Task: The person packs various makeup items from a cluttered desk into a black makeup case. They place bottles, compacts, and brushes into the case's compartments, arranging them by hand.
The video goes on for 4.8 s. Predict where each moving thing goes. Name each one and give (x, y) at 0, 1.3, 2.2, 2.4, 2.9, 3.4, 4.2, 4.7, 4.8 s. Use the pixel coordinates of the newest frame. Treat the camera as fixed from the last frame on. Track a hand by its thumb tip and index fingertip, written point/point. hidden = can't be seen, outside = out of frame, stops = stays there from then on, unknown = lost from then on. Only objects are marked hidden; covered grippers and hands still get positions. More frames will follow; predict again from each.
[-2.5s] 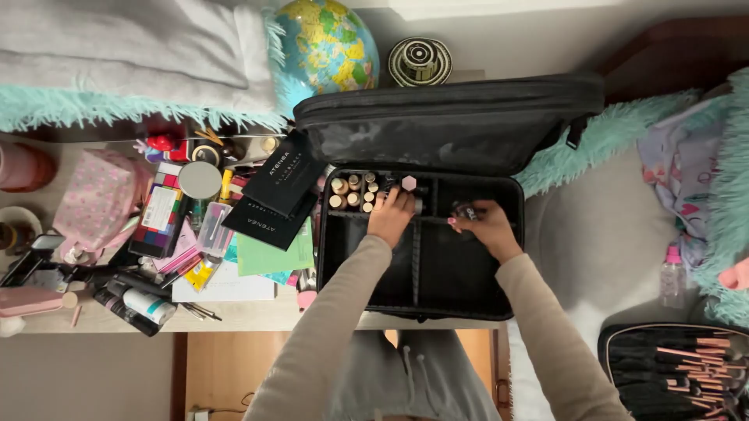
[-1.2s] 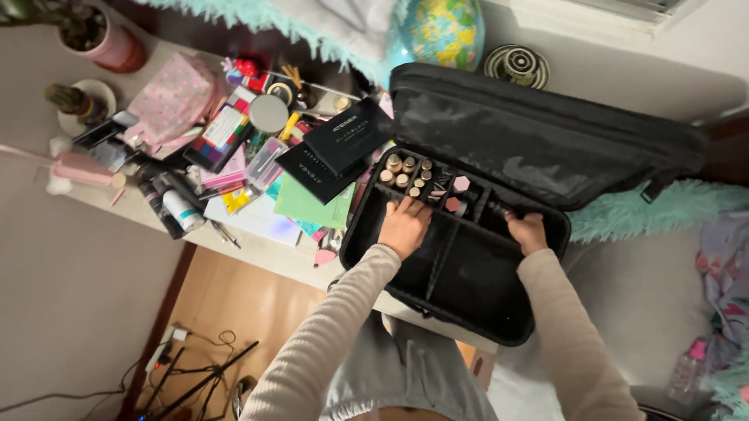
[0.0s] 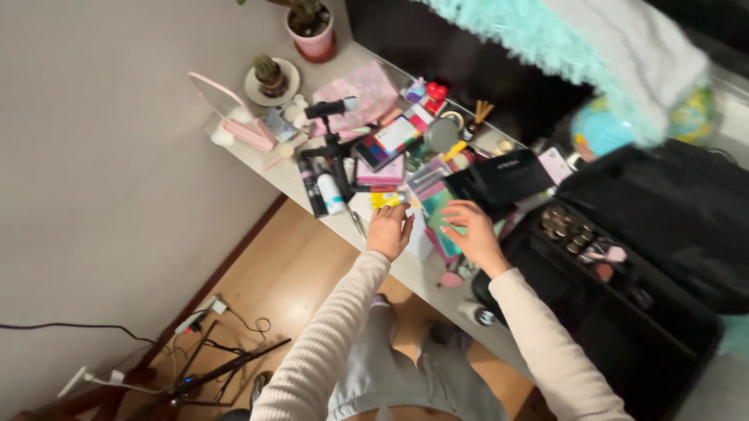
yellow cosmetic tube: (386, 200) (387, 204) (590, 275) (629, 293) (635, 291) (639, 286) (646, 277) stops
small red jar with cream lid: hidden (458, 154) hidden hidden hidden hidden (467, 160) (484, 163) (511, 178)
left hand: (412, 218)/(411, 208) (388, 218)/(387, 200) (594, 297)/(576, 274) (619, 312)/(614, 284) (597, 287)/(595, 274) (531, 231)/(531, 223) (424, 175)/(427, 168) (474, 152)/(478, 161) (508, 158)/(508, 172)
right hand: (445, 228)/(443, 211) (388, 209)/(392, 198) (607, 266)/(604, 271) (646, 289)/(639, 291) (658, 289)/(649, 298) (622, 260)/(629, 264) (456, 165)/(474, 154) (479, 169)/(491, 152) (498, 175)/(514, 158)

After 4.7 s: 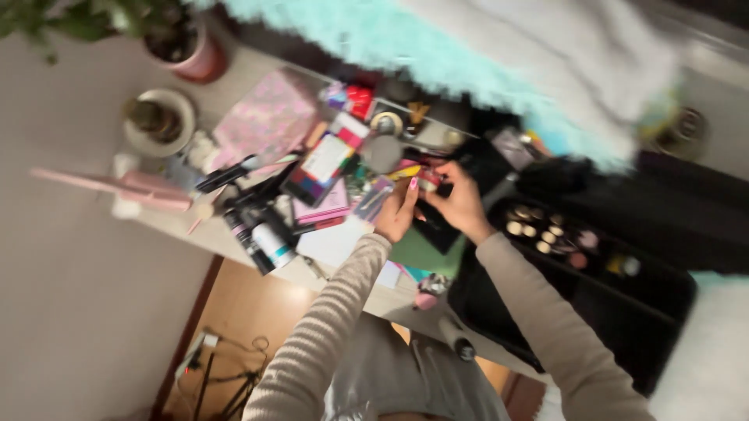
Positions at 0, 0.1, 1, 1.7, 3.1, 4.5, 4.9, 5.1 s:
yellow cosmetic tube: (619, 265) (619, 265) hidden hidden (614, 262) (628, 271) (629, 274) (634, 287)
small red jar with cream lid: (428, 180) (462, 196) (599, 268) stops
left hand: (412, 182)/(421, 183) (452, 184)/(457, 188) (587, 282)/(589, 257) (586, 285)/(592, 259) (558, 293)/(559, 286) (630, 278)/(605, 272) (614, 254)/(603, 267) (632, 268)/(618, 280)
right hand: (423, 193)/(433, 169) (446, 203)/(459, 179) (601, 279)/(595, 253) (602, 278)/(599, 262) (604, 264)/(622, 253) (645, 266)/(629, 272) (651, 290)/(660, 268) (664, 283)/(650, 281)

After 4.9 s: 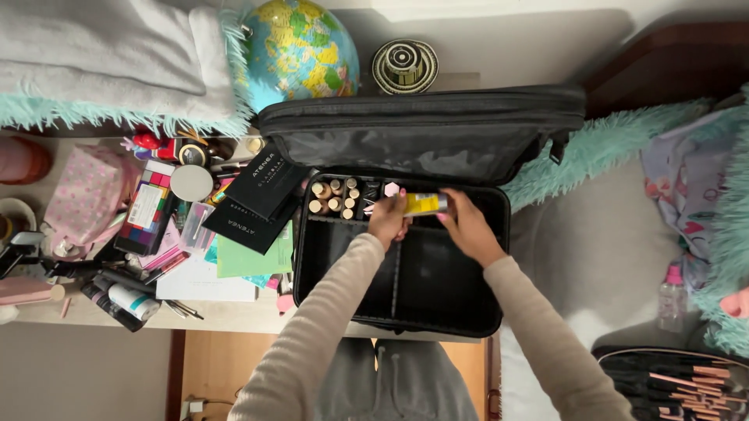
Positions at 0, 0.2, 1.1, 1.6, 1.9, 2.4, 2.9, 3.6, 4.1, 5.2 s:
yellow cosmetic tube: (423, 203) (432, 214) (390, 196) (388, 205) hidden hidden hidden (353, 253) (353, 253) hidden
black Atenea Natural Touch palette: (246, 226) (246, 226) (246, 226) (246, 226) (246, 226) (246, 226) (246, 226) (234, 221) (227, 225) (452, 272)
left hand: (403, 190)/(410, 205) (420, 196)/(421, 213) (388, 202)/(382, 208) (383, 201)/(376, 207) (366, 229)/(362, 232) (377, 243)/(369, 246) (315, 245)/(314, 241) (230, 276)/(227, 267) (200, 243)/(232, 238) (367, 264)/(374, 233)
right hand: (440, 211)/(443, 187) (452, 200)/(450, 202) (457, 215)/(458, 209) (444, 198)/(452, 203) (384, 237)/(388, 235) (376, 236)/(389, 232) (309, 240)/(311, 230) (250, 258)/(223, 234) (246, 251)/(208, 231) (493, 267)/(490, 268)

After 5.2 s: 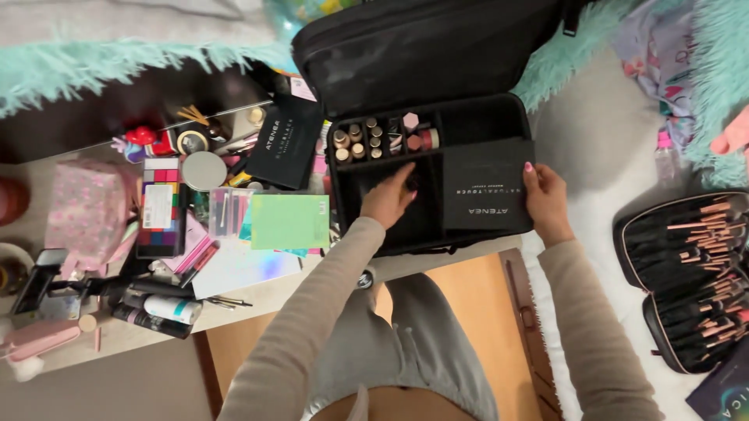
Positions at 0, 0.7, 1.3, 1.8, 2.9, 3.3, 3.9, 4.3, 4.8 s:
yellow cosmetic tube: hidden (376, 187) (381, 195) (386, 202) (264, 235) (278, 230) (257, 266) (261, 260) (261, 260)
black tube with white lettering: hidden hidden hidden hidden (253, 227) (268, 216) (241, 265) (236, 248) (236, 252)
black Atenea Natural Touch palette: (488, 185) (466, 186) (483, 194) (469, 191) (466, 184) stops
left hand: (413, 195)/(411, 165) (406, 202)/(401, 200) (392, 212)/(383, 192) (401, 200)/(373, 178) (270, 219)/(255, 223) (290, 218)/(262, 213) (254, 251)/(240, 266) (241, 244)/(225, 249) (252, 250)/(217, 249)
right hand: (529, 163)/(524, 167) (497, 159)/(496, 165) (512, 171)/(512, 175) (485, 165)/(487, 164) (312, 159)/(317, 161) (296, 173)/(296, 167) (308, 192)/(305, 186) (305, 204)/(301, 197) (319, 212)/(317, 205)

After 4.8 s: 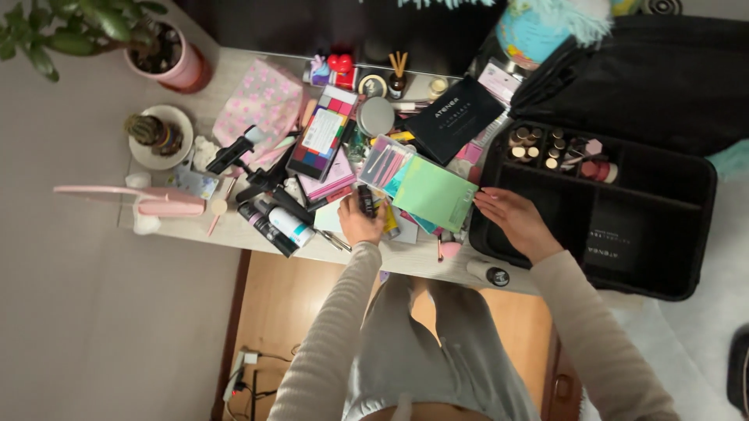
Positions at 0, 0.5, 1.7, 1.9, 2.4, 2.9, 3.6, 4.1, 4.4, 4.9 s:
black makeup case: (606, 181) (606, 181) (600, 176) (611, 173) (607, 168) (605, 165) (625, 178) (613, 173) (594, 172) (604, 183)
left hand: (385, 205)/(356, 191) (463, 164)/(457, 160) outside outside outside outside outside/(716, 88) (716, 200)/(673, 177) (668, 234)/(647, 190) (627, 177)/(635, 164)
right hand: (491, 196)/(485, 189) (561, 211)/(558, 199) outside/(736, 113) outside/(724, 103) (699, 105)/(680, 112) (705, 68)/(685, 73) outside outside (722, 170)/(728, 96) outside

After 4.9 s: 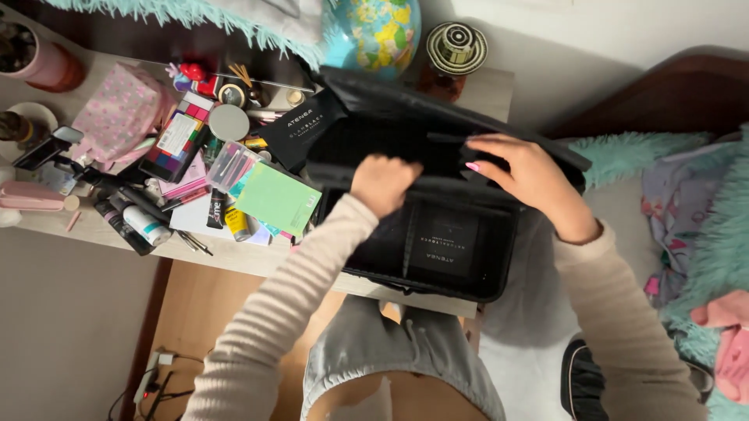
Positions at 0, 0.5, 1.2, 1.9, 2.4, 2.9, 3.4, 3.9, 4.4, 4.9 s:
left hand: (402, 187)/(414, 176) (422, 150)/(427, 111) (393, 180)/(389, 175) (309, 191)/(308, 189) (280, 209)/(279, 207) (339, 229)/(333, 210) (407, 265)/(386, 250) (411, 267)/(395, 249) (412, 270)/(396, 251) (405, 255)/(397, 240)
right hand: (473, 163)/(464, 144) (496, 173)/(502, 146) (484, 115)/(521, 74) (370, 176)/(354, 155) (326, 202)/(309, 189) (391, 227)/(385, 214) (447, 276)/(478, 245) (448, 254)/(479, 247) (459, 250)/(474, 243) (451, 254)/(475, 242)

